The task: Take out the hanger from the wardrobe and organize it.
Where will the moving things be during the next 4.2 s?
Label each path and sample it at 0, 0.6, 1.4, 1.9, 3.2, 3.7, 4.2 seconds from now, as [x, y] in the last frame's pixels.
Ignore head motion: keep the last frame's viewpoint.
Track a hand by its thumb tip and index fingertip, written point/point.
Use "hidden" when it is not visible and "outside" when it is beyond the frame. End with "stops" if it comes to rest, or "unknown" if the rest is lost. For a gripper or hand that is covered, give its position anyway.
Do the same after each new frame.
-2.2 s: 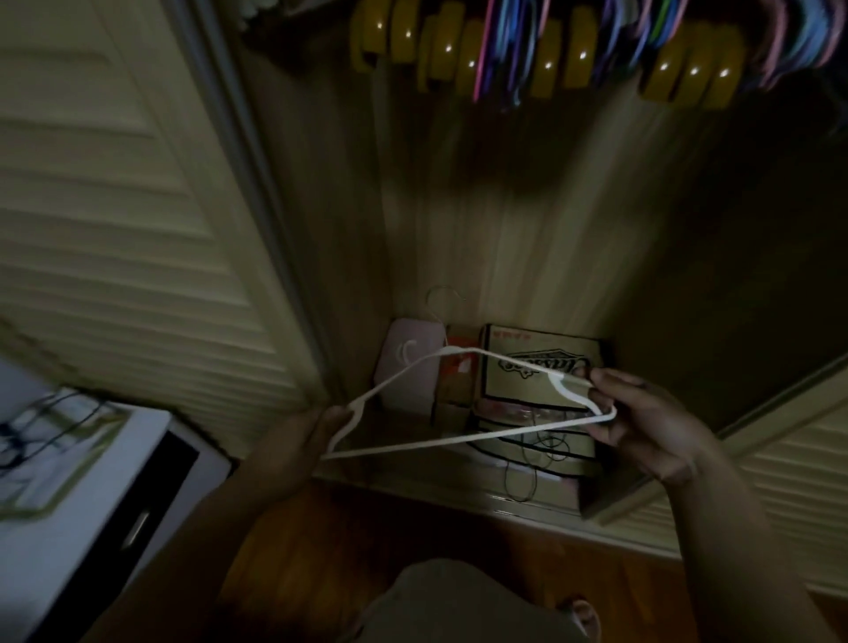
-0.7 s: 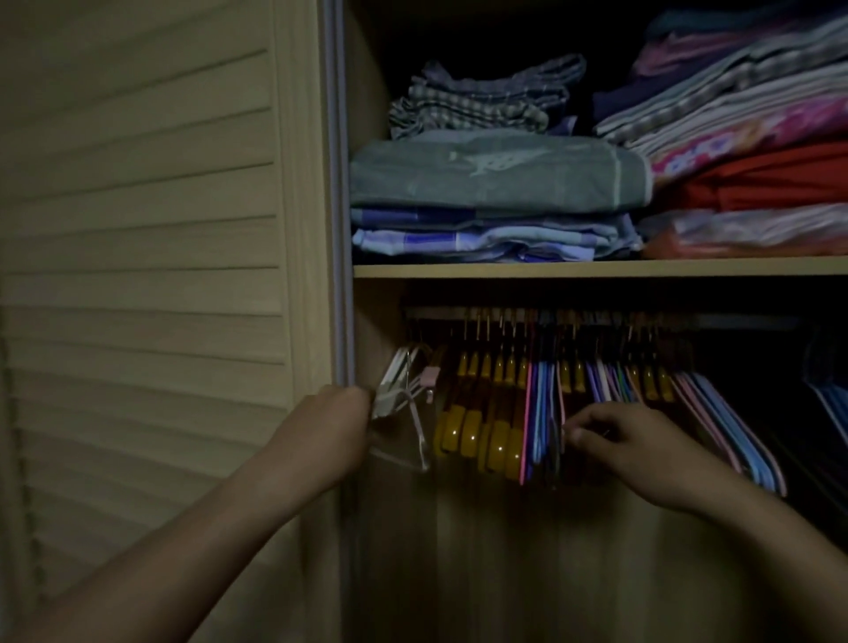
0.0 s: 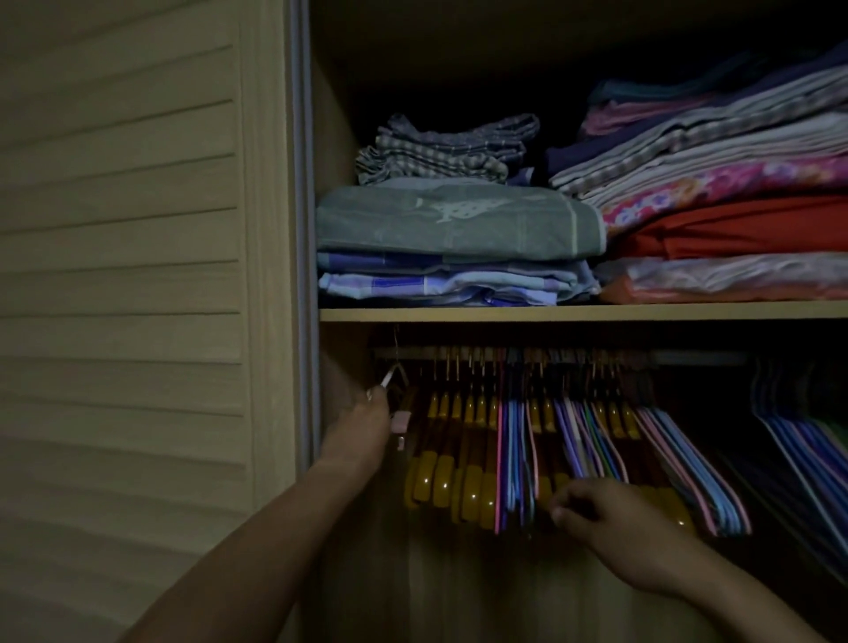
white plastic hanger: [392, 382] [384, 406] [392, 408] stops
pink wire hanger: hidden [703, 468] [691, 460] [686, 404] outside outside outside
left hand: [382, 427]/[377, 397] [374, 455]/[374, 417] [506, 376]/[509, 294] [514, 377]/[507, 293] outside outside outside
right hand: [549, 512]/[546, 523] [584, 522]/[580, 534] [716, 478]/[707, 468] [713, 395]/[708, 384] outside outside outside

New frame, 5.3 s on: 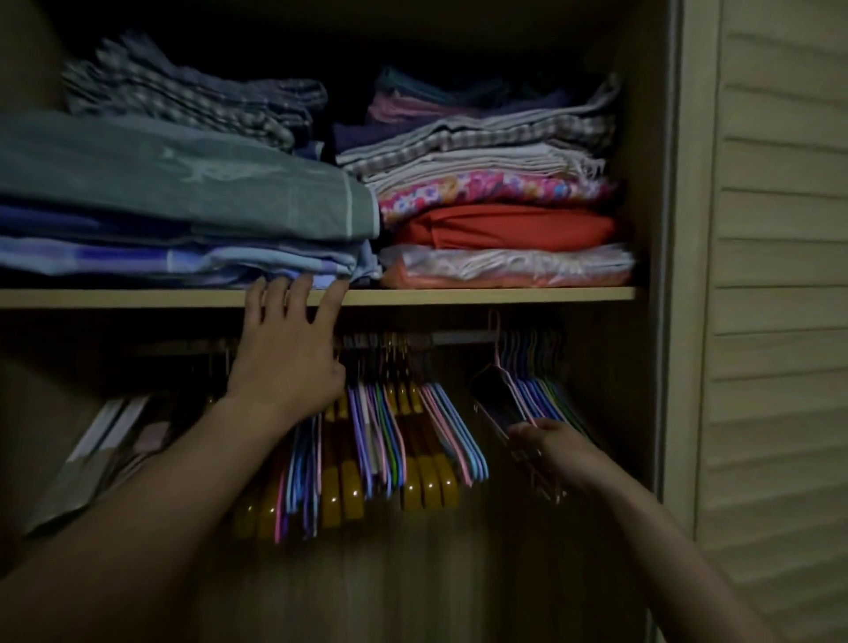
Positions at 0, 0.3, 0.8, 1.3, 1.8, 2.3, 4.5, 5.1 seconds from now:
light blue wire hanger: [464, 431] [464, 431] [464, 431] [464, 431] [459, 411] [480, 396] outside [526, 525]
left hand: [335, 372]/[331, 284] [336, 369]/[333, 282] [336, 368]/[332, 280] [335, 368]/[332, 280] [335, 368]/[332, 281] [340, 358]/[335, 269] outside [351, 387]/[358, 312]
right hand: [520, 424]/[509, 439] [498, 422]/[495, 434] [525, 421]/[515, 401] [500, 415]/[500, 407] [473, 426]/[469, 413] [503, 390]/[495, 376] outside [561, 563]/[559, 597]

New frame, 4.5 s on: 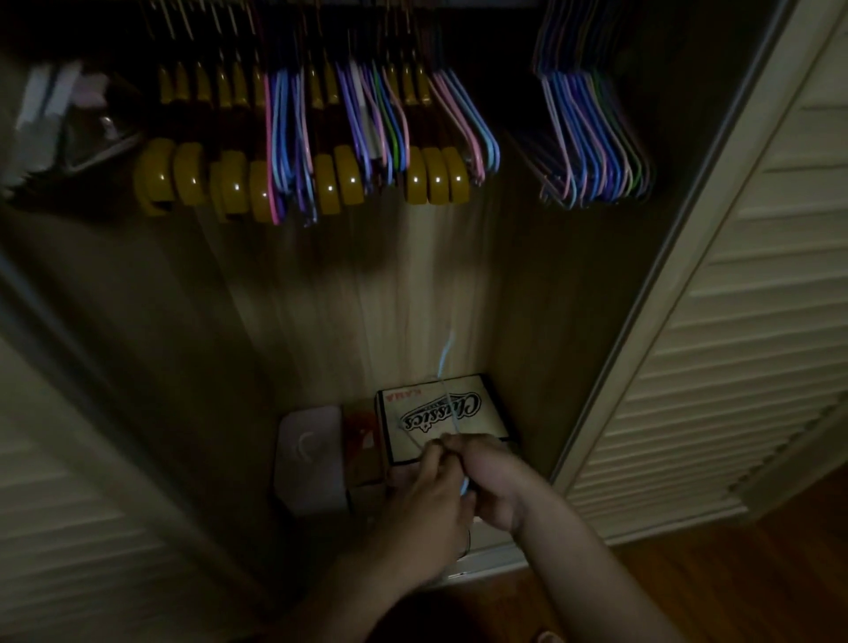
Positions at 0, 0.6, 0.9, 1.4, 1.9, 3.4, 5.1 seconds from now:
light blue wire hanger: [450, 418] [539, 207] [532, 166] [528, 74] [541, 84] hidden hidden
lavender wire hanger: [474, 119] [474, 119] [474, 119] [474, 119] [474, 119] [511, 98] [391, 441]
left hand: [468, 501]/[468, 461] outside outside outside outside outside unknown
right hand: [442, 439]/[423, 457] [570, 241]/[560, 271] [566, 209]/[551, 237] [544, 97]/[536, 125] [563, 129]/[558, 97] [517, 91]/[519, 50] [546, 433]/[537, 427]

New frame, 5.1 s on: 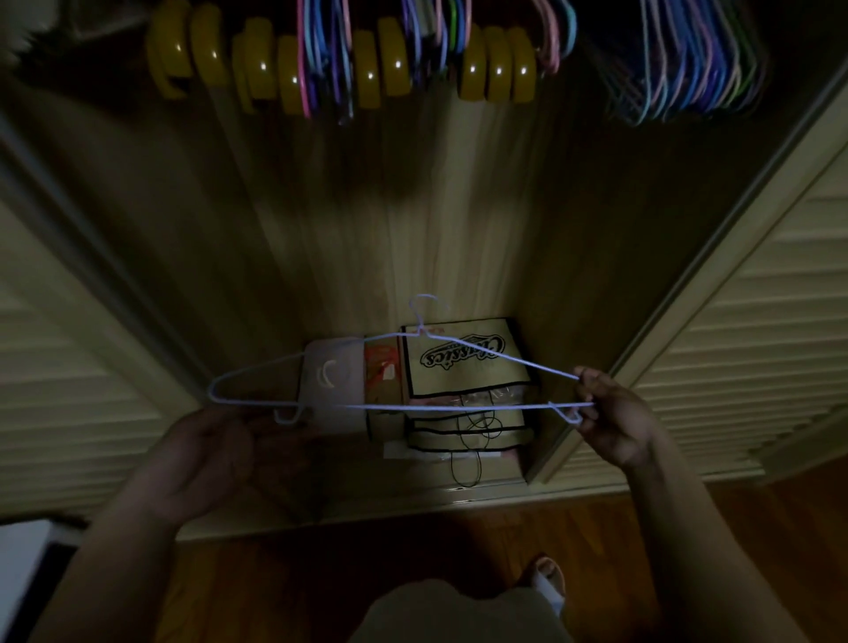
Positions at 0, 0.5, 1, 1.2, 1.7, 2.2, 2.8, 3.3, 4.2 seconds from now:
lavender wire hanger: [417, 371] [428, 399] [488, 369] [512, 333] [649, 66] outside outside hidden hidden
light blue wire hanger: [570, 24] [570, 24] [570, 24] [570, 24] [570, 24] [570, 24] [570, 24] [570, 24] outside
right hand: [582, 377]/[574, 370] [587, 404]/[580, 392] [446, 396]/[424, 413] [520, 363]/[502, 371] [667, 127]/[657, 178] outside outside outside outside

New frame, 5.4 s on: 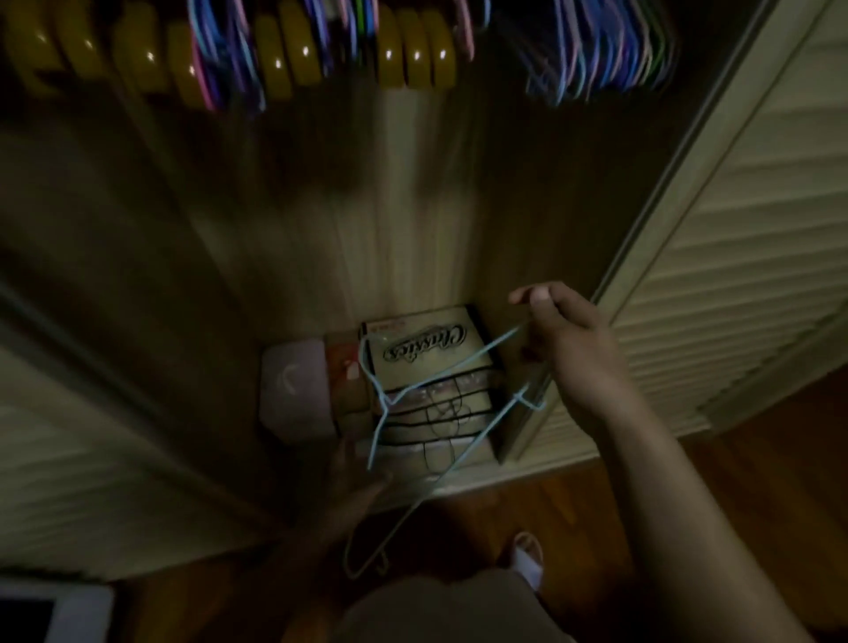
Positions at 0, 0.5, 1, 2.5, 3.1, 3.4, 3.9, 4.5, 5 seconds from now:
light blue wire hanger: [431, 424] [352, 406] [352, 449] outside outside hidden hidden hidden hidden
light blue wire hanger: [485, 13] [485, 13] [485, 13] [485, 13] [485, 13] [485, 13] outside [488, 137] [421, 417]
right hand: [536, 289]/[511, 305] [517, 317]/[498, 318] [403, 414]/[390, 422] outside outside outside outside outside [532, 322]/[514, 321]

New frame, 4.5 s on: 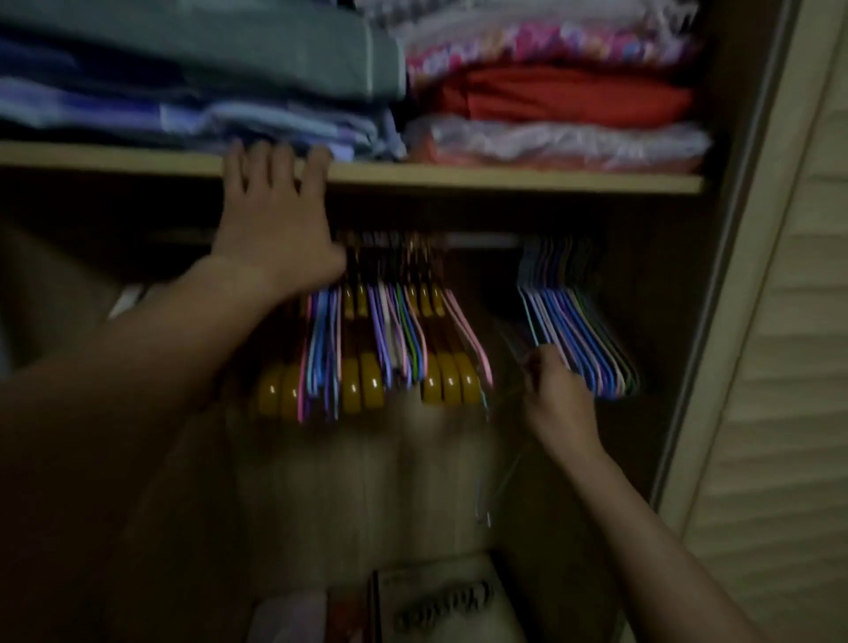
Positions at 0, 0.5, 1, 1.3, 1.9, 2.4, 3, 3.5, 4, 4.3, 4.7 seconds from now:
light blue wire hanger: [504, 424] outside outside outside [486, 642] [535, 375] [521, 322] [532, 315] hidden hidden hidden
pink wire hanger: [470, 331] [470, 331] [470, 331] [470, 331] [470, 331] [470, 331] [470, 331] [470, 331] [469, 334] [485, 313] [492, 292]
left hand: [338, 246]/[316, 140] outside outside outside outside [349, 254]/[352, 146] [319, 251]/[315, 144] [325, 251]/[315, 147] [326, 252]/[316, 145] [325, 253]/[315, 147] [332, 247]/[318, 137]
right hand: [522, 371]/[524, 360] outside outside/[584, 633] outside outside [557, 413]/[550, 438] [547, 354]/[542, 333] [548, 357]/[543, 322] [483, 348]/[476, 349] [503, 308]/[504, 293] [509, 280]/[504, 269]

